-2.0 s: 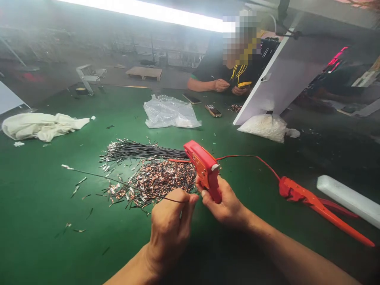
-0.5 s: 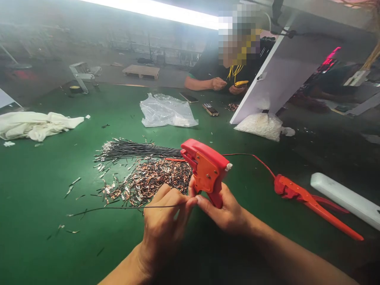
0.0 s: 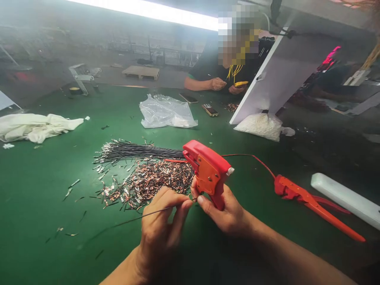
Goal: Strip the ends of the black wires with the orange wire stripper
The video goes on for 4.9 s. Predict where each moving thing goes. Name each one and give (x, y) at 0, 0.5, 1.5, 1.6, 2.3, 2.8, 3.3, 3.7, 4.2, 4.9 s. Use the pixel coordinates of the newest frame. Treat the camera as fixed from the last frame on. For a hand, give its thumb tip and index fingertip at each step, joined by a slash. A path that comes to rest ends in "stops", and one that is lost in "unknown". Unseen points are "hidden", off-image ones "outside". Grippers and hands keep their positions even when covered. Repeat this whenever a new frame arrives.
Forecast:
orange wire stripper: (210, 174) (211, 167) (201, 166) (198, 170) (164, 185) (164, 184) (198, 162) (221, 167) (219, 174) (206, 187)
single black wire: (141, 217) (142, 221) (149, 251) (158, 240) (136, 227) (136, 225) (109, 210) (81, 198) (115, 196) (76, 220)
left hand: (184, 204)/(191, 205) (185, 203)/(190, 208) (203, 221)/(206, 224) (210, 231)/(213, 233) (192, 210)/(195, 216) (193, 212)/(196, 216) (174, 198)/(176, 203) (140, 173)/(143, 176) (171, 183)/(172, 188) (143, 178)/(146, 190)
right hand: (197, 200)/(195, 196) (198, 198)/(195, 189) (197, 181)/(204, 167) (198, 185)/(204, 167) (188, 215)/(182, 179) (187, 220)/(184, 178) (205, 195)/(206, 166) (219, 206)/(200, 186) (216, 210)/(192, 184) (211, 221)/(190, 208)

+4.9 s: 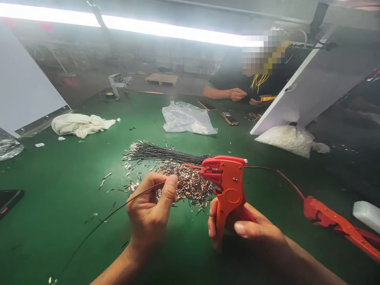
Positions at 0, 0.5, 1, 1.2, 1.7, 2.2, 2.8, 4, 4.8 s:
orange wire stripper: (230, 196) (226, 202) (224, 206) (224, 206) (230, 205) (229, 211) (229, 210) (221, 200) (221, 199)
single black wire: (122, 207) (126, 218) (142, 235) (143, 235) (125, 213) (123, 194) (128, 199) (152, 229) (185, 248)
left hand: (173, 179)/(175, 190) (175, 188)/(178, 194) (182, 200)/(189, 205) (183, 202)/(189, 207) (175, 194)/(179, 201) (169, 179)/(170, 193) (174, 186)/(176, 201) (188, 200)/(191, 213) (201, 218)/(209, 237)
right hand: (237, 231)/(213, 214) (235, 242)/(210, 226) (231, 245)/(207, 229) (233, 248)/(208, 234) (245, 244)/(213, 234) (245, 253)/(213, 232) (242, 252)/(215, 231) (232, 240)/(209, 231) (221, 236)/(211, 233)

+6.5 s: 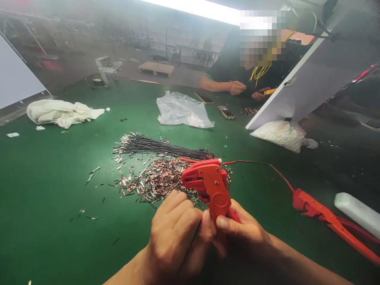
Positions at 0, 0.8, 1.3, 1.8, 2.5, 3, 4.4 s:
orange wire stripper: (218, 198) (217, 196) (231, 175) (232, 190) (234, 178) (229, 178) (230, 204)
single black wire: hidden (182, 234) (159, 237) (176, 201) (182, 181) (179, 180) (149, 161)
left hand: (200, 216)/(210, 235) (196, 209)/(200, 225) (204, 202)/(199, 223) (214, 208)/(198, 221) (205, 188)/(203, 191) (195, 188)/(192, 205) (172, 164)/(171, 171)
right hand: (215, 224)/(212, 241) (212, 218)/(218, 235) (220, 199)/(213, 194) (234, 228)/(210, 217) (235, 213)/(214, 203) (230, 213)/(208, 202) (226, 248)/(207, 227)

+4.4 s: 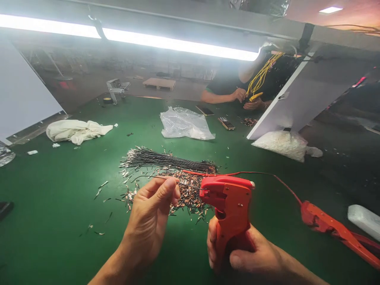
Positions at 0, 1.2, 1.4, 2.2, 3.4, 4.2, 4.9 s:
orange wire stripper: (233, 219) (230, 223) (228, 218) (229, 211) (229, 209) (240, 189) (234, 190)
single black wire: (156, 177) (153, 176) (150, 176) (150, 177) (152, 178) (154, 190) (133, 200)
left hand: (177, 180)/(175, 186) (182, 184)/(175, 192) (180, 184)/(175, 192) (180, 183)/(175, 191) (182, 183)/(177, 192) (199, 197)/(193, 203) (201, 202)/(197, 212)
right hand: (231, 265)/(212, 243) (228, 264)/(214, 250) (227, 258)/(214, 245) (231, 249)/(225, 250) (235, 242)/(223, 245) (223, 216)/(219, 202) (222, 218)/(219, 208)

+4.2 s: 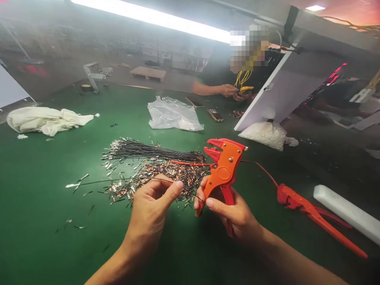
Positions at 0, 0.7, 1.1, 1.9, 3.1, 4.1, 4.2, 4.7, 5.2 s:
orange wire stripper: (223, 174) (218, 176) (211, 198) (208, 205) (212, 198) (216, 198) (216, 198) (216, 198) (213, 197)
single black wire: (137, 179) (113, 190) (102, 171) (90, 177) (103, 191) (106, 192) (106, 191) (103, 191) (113, 184)
left hand: (184, 184)/(178, 191) (186, 189)/(182, 199) (158, 167)/(152, 179) (153, 169)/(151, 180) (161, 173)/(158, 180) (163, 177)/(162, 184) (163, 176)/(162, 184) (163, 176)/(160, 181) (162, 173)/(158, 178)
right hand: (207, 200)/(204, 188) (206, 202)/(204, 194) (210, 238)/(192, 219) (207, 254)/(187, 229) (215, 244)/(192, 220) (213, 232)/(201, 229) (213, 231)/(201, 230) (211, 232)/(204, 232) (212, 232)/(207, 233)

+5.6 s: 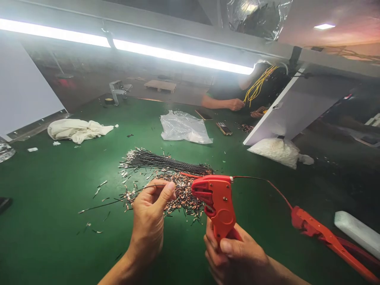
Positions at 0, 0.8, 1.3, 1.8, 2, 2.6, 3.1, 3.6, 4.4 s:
orange wire stripper: (222, 215) (221, 217) (216, 214) (215, 219) (217, 218) (218, 217) (221, 217) stops
right hand: (223, 248)/(217, 250) (221, 250)/(216, 254) (222, 248)/(203, 244) (221, 251)/(201, 249) (221, 248)/(202, 248) (222, 248)/(207, 251) (221, 242)/(210, 254) (221, 247)/(212, 258) (219, 244)/(212, 260)

